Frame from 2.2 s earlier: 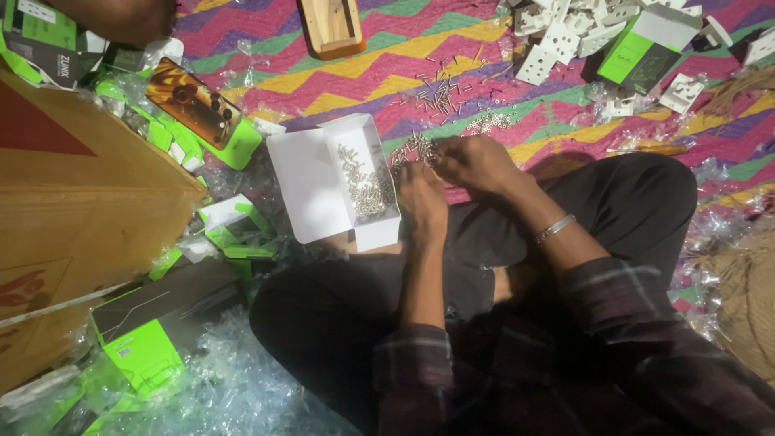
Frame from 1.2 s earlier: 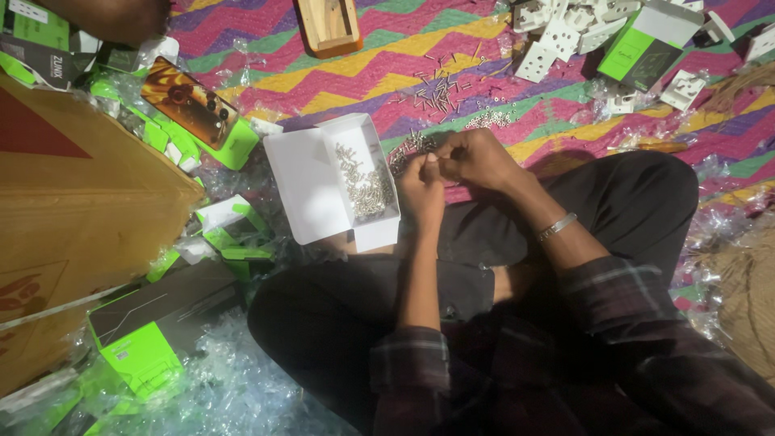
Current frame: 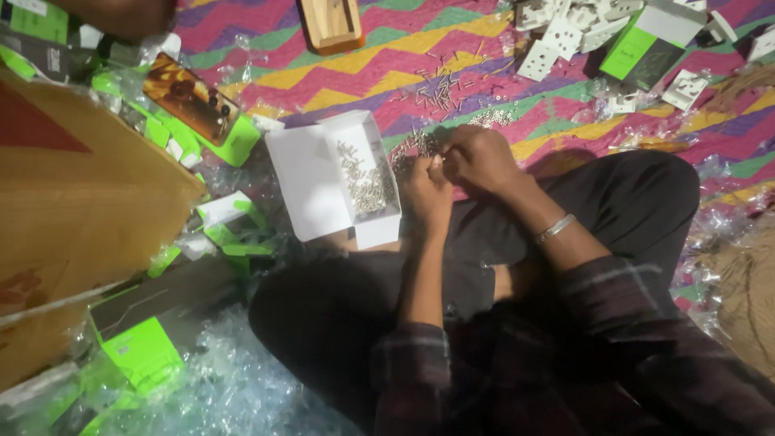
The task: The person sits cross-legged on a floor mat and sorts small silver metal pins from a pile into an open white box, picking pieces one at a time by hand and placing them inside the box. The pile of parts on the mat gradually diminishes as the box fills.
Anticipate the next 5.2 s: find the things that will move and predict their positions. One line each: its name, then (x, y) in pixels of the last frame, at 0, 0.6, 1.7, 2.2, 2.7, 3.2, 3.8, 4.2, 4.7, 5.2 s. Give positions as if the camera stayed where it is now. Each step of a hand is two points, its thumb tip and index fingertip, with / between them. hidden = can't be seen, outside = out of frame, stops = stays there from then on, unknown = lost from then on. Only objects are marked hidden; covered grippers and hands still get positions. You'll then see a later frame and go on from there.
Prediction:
small silver metal pin: (440, 157) (435, 152) (433, 150) (421, 153) hidden hidden hidden hidden hidden hidden
left hand: (436, 159)/(435, 164) (430, 154)/(435, 150) (430, 151)/(435, 155) (420, 153)/(435, 169) (430, 156)/(429, 163) (431, 168)/(422, 158) (428, 163)/(424, 149) (433, 163)/(432, 150) stops
right hand: (449, 160)/(443, 149) (438, 155)/(444, 163) (439, 157)/(436, 159) (439, 166)/(436, 164) (451, 148)/(451, 137) (450, 143)/(454, 134) (438, 162)/(441, 155) stops

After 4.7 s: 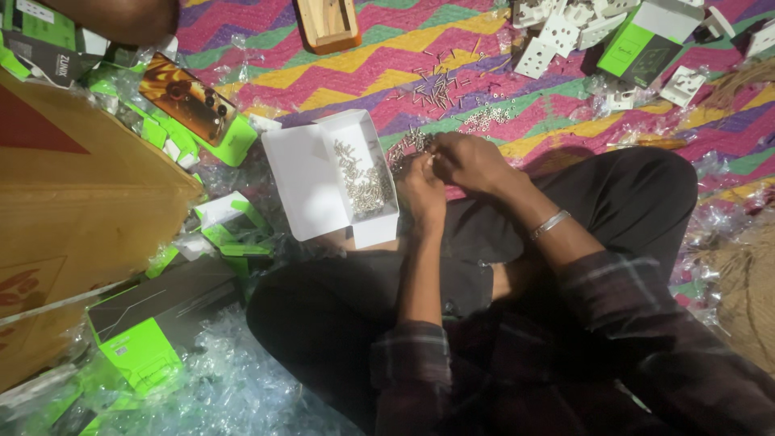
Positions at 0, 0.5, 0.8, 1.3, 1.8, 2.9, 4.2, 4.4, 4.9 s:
left hand: (429, 162)/(430, 151) (432, 165)/(432, 152) (431, 163)/(431, 151) (426, 154)/(432, 154) (428, 151)/(434, 152) (427, 172)/(423, 159) (413, 152)/(420, 151) (418, 152)/(427, 156) (421, 146)/(429, 153)
right hand: (434, 166)/(436, 151) (437, 162)/(439, 151) (440, 155)/(440, 150) (437, 158)/(437, 159) (440, 159)/(436, 158) (436, 149)/(435, 127) (425, 164)/(424, 158) (425, 166)/(419, 154) (428, 158)/(430, 155)

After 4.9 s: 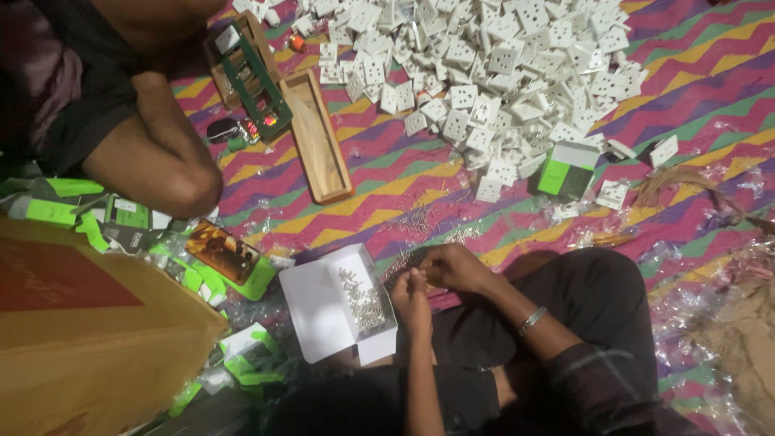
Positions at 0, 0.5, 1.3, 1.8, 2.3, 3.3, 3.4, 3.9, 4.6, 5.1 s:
left hand: (415, 264)/(424, 269) (421, 265)/(430, 262) (414, 262)/(428, 263) (413, 260)/(420, 252) (420, 265)/(423, 264) (419, 265)/(421, 271) (423, 269)/(424, 270) (421, 287)/(413, 274) (420, 273)/(416, 261) (424, 269)/(421, 264)

